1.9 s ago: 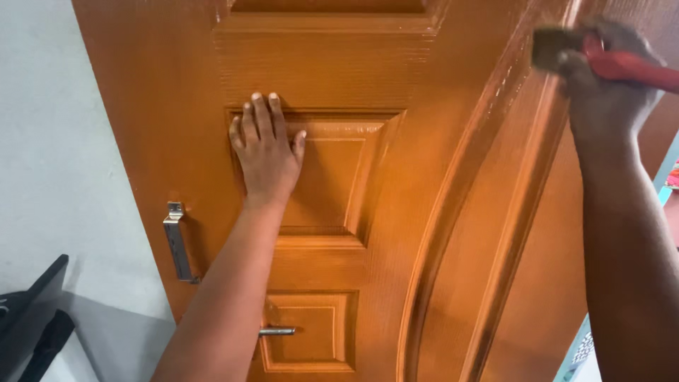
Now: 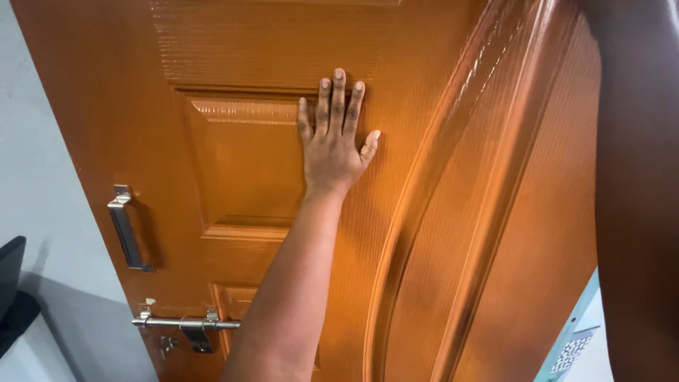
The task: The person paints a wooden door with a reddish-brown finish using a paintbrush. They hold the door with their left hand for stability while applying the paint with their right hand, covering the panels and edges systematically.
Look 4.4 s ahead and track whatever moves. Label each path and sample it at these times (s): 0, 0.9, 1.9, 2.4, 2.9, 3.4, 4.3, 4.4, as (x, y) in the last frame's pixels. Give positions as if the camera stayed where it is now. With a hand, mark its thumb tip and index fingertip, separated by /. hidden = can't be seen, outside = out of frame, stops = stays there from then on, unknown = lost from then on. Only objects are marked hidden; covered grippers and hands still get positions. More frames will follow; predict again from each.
red-handled paintbrush: hidden (456, 154) (507, 114) (534, 94) (520, 209) (543, 151) (552, 70) (548, 90)
left hand: (380, 131)/(359, 86) (375, 131)/(354, 86) (376, 131)/(357, 90) (375, 133)/(360, 91) (375, 133)/(360, 94) (388, 149)/(352, 96) stops
right hand: outside (442, 143)/(430, 127) (527, 30)/(536, 2) (520, 80)/(517, 74) (503, 205)/(493, 188) (513, 166)/(507, 143) (536, 59)/(535, 44) (538, 77)/(532, 61)

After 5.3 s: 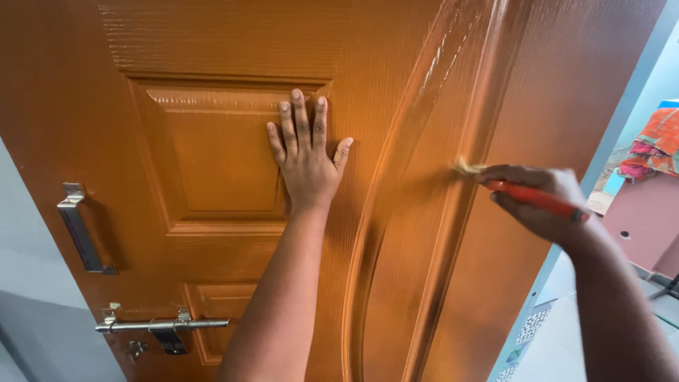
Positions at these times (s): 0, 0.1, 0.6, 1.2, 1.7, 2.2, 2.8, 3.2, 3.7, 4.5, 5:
red-handled paintbrush: (515, 190) (519, 176) (541, 70) (492, 85) (441, 174) (426, 201) (440, 97) (420, 111) (380, 226) (412, 179) (467, 97)
left hand: (353, 138)/(320, 99) (353, 138)/(321, 98) (352, 138)/(322, 99) (352, 137)/(323, 100) (349, 137)/(320, 101) (350, 138)/(322, 101) (349, 143)/(320, 105) (351, 144)/(321, 105) (349, 149)/(321, 110) (349, 150)/(321, 112) (346, 153)/(317, 115)
right hand: (493, 191)/(487, 175) (503, 175)/(496, 160) (518, 83)/(521, 62) (490, 72)/(476, 60) (432, 160)/(418, 151) (409, 200)/(399, 183) (430, 77)/(416, 63) (416, 90)/(406, 75) (377, 211)/(364, 201) (399, 176)/(395, 162) (466, 78)/(453, 64)

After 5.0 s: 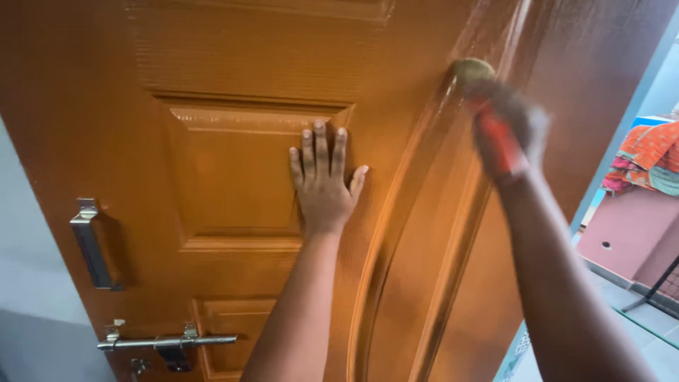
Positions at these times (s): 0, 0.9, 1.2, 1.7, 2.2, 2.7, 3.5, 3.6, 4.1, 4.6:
red-handled paintbrush: (488, 119) (489, 234) (487, 205) (536, 98) (560, 70) (517, 215) outside (619, 6) (584, 69) (595, 90)
left hand: (366, 167)/(340, 131) (414, 162)/(398, 119) (446, 189)/(439, 143) (447, 190)/(441, 147) (445, 188)/(439, 146) (439, 187)/(433, 147) (443, 182)/(432, 148) stops
right hand: (487, 101)/(475, 87) (471, 232)/(461, 222) (475, 201)/(469, 193) (513, 96)/(515, 85) (554, 55)/(541, 53) (513, 215)/(502, 196) (618, 4)/outside (607, 4)/outside (562, 79)/(560, 66) (579, 113)/(574, 96)

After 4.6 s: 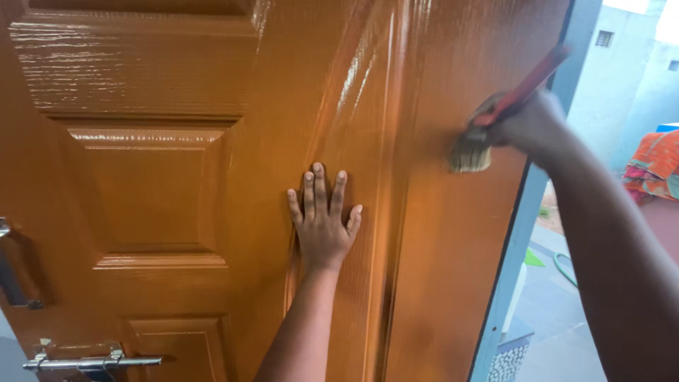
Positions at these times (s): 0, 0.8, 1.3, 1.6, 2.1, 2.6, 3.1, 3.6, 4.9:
red-handled paintbrush: (501, 110) (557, 54) (546, 193) (548, 172) (560, 139) (575, 101) (538, 252) (505, 337) (452, 287)
left hand: (359, 205)/(341, 172) (360, 205)/(342, 172) (361, 205)/(342, 173) (362, 206)/(343, 173) (363, 205)/(344, 172) (360, 206)/(342, 173) (361, 206)/(343, 173) (365, 207)/(345, 175) (355, 217)/(334, 188)
right hand: (489, 133)/(483, 116) (534, 54)/(533, 45) (521, 198)/(515, 192) (527, 176)/(524, 171) (593, 27)/(595, 25) (564, 99)/(568, 99) (517, 244)/(518, 240) (486, 330)/(483, 321) (441, 261)/(439, 257)

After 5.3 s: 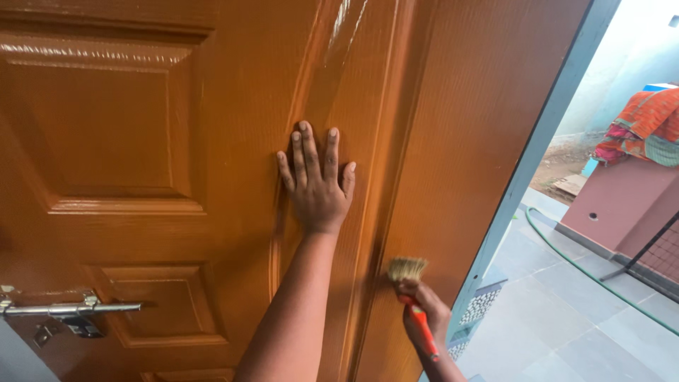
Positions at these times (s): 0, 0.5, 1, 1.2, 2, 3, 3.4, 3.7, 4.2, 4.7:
red-handled paintbrush: (415, 308) (419, 262) (418, 189) (394, 247) (384, 328) (321, 298) (357, 280) (348, 247) (336, 325) (331, 223)
left hand: (352, 161)/(331, 128) (352, 160)/(331, 127) (349, 164)/(329, 131) (349, 164)/(329, 131) (354, 170)/(332, 131) (327, 320)/(329, 287) (354, 291)/(367, 274) (350, 257)/(359, 250) (339, 333)/(347, 324) (335, 218)/(346, 210)
right hand: (408, 291)/(404, 288) (412, 243)/(407, 236) (408, 161)/(407, 164) (385, 223)/(383, 228) (379, 322)/(371, 314) (358, 283)/(344, 264) (390, 124)/(416, 79) (395, 132)/(410, 96) (401, 133)/(412, 101) (405, 133)/(413, 100)

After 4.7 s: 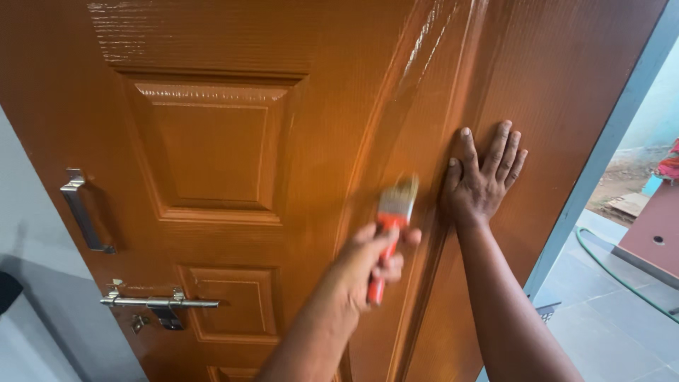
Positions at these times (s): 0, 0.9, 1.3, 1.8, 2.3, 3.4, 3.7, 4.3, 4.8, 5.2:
red-handled paintbrush: (389, 236) (356, 318) (379, 310) (366, 188) (341, 276) (352, 148) (344, 118) (325, 266) (311, 282) (296, 103)
left hand: (394, 231)/(403, 225) (353, 323)/(362, 319) (377, 311)/(388, 311) (361, 218)/(361, 178) (333, 305)/(335, 265) (344, 175)/(343, 136) (336, 150)/(343, 104) (316, 294)/(319, 256) (302, 296)/(300, 301) (289, 141)/(283, 88)
right hand: (456, 159)/(464, 131) (457, 158)/(464, 133) (457, 159)/(463, 133) (461, 159)/(469, 133) (462, 158)/(468, 131) (418, 183)/(436, 158) stops

